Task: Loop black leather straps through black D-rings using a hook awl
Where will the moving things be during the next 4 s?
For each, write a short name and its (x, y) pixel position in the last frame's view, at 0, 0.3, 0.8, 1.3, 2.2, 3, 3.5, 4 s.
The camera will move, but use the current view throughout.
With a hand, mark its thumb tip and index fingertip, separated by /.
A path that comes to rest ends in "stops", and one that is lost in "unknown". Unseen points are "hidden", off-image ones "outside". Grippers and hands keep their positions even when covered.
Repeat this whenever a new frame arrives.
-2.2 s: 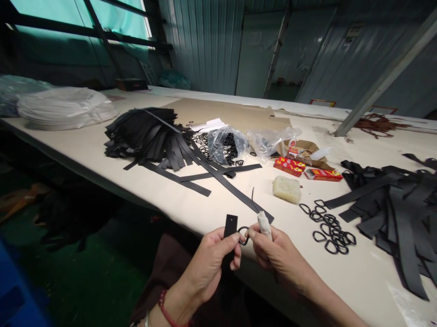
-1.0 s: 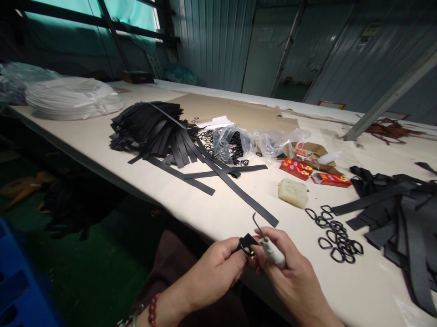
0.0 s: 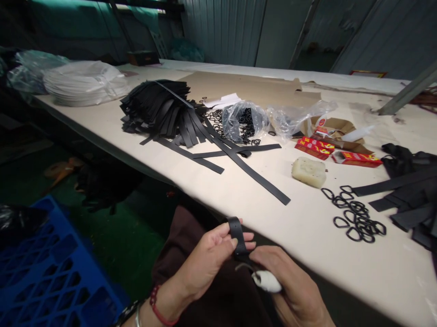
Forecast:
hook awl with white wrapped handle: (265, 280) (268, 247) (269, 246) (269, 255) (266, 317) (283, 282) (282, 263) (291, 244)
black leather strap: (238, 238) (243, 242) (242, 246) (247, 243) (259, 251) (256, 247) (255, 257) (262, 240)
black D-ring: (242, 256) (241, 261) (241, 268) hidden hidden hidden hidden hidden
left hand: (243, 238)/(250, 225) (250, 259)/(262, 249) (248, 248)/(257, 250) (251, 252)/(260, 256) (261, 263)/(270, 254) (255, 263)/(266, 254) (260, 268)/(272, 267) (269, 244)/(277, 261)
right hand: (265, 269)/(246, 260) (251, 247)/(251, 249) (253, 240)/(251, 251) (254, 253)/(253, 251) (267, 280)/(259, 274) (267, 269)/(265, 263) (258, 257)/(260, 267) (266, 239)/(264, 249)

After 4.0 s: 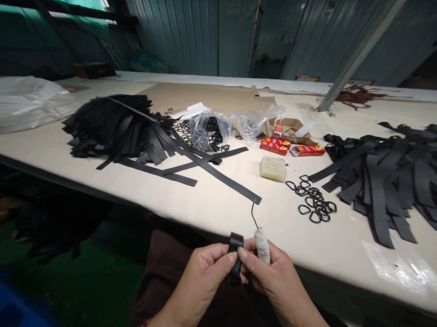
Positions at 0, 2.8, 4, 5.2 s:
hook awl with white wrapped handle: (262, 245) (297, 158) (304, 213) (263, 236)
black leather strap: (236, 250) (227, 203) (241, 219) (226, 248)
left hand: (241, 253)/(250, 268) (232, 215)/(239, 208) (243, 233)/(254, 234) (229, 248)/(238, 266)
right hand: (238, 248)/(240, 257) (281, 158)/(281, 162) (294, 200)/(282, 212) unknown

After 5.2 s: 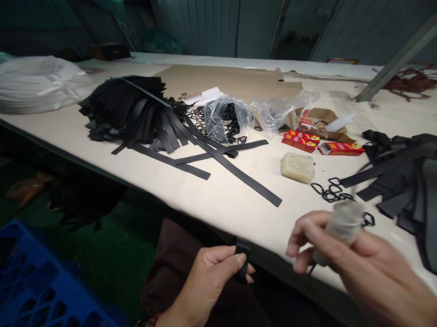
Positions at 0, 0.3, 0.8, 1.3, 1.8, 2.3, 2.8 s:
hook awl with white wrapped handle: (289, 249) (277, 252) (283, 257) (266, 263) (274, 262) (277, 278) (284, 283)
black leather strap: (242, 253) (245, 258) (257, 269) (249, 268) (248, 265) (253, 272) (259, 287)
left hand: (246, 254)/(255, 275) (252, 258)/(262, 274) (257, 263)/(276, 275) (248, 260)/(256, 282) (249, 273)/(258, 253) (253, 287)/(258, 261) (254, 295)/(267, 276)

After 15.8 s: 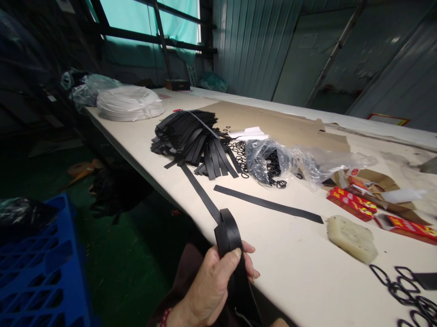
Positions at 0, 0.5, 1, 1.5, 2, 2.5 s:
hook awl with white wrapped handle: hidden hidden (283, 218) (272, 207) outside outside
black leather strap: (232, 241) (228, 233) (245, 196) hidden hidden hidden
black leather strap: (221, 242) (218, 235) (217, 209) (208, 203) (273, 262) (333, 326)
left hand: (242, 244)/(253, 249) (238, 237)/(247, 238) (224, 155)/(232, 157) (208, 182)/(224, 197) (286, 258)/(273, 271) (346, 310)/(347, 321)

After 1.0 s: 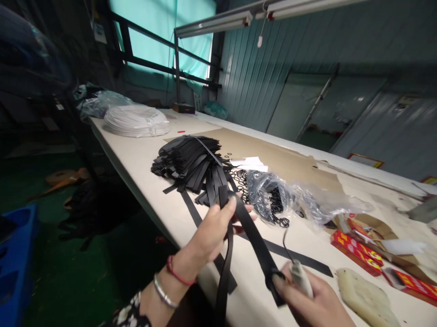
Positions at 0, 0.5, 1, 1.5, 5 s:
hook awl with white wrapped handle: (300, 277) (283, 257) outside outside (311, 316)
black leather strap: (226, 259) (214, 248) outside outside outside
left hand: (237, 195)/(243, 196) (216, 222)/(232, 240) outside outside outside
right hand: (271, 275)/(285, 295) (270, 256)/(281, 271) outside outside outside/(283, 318)

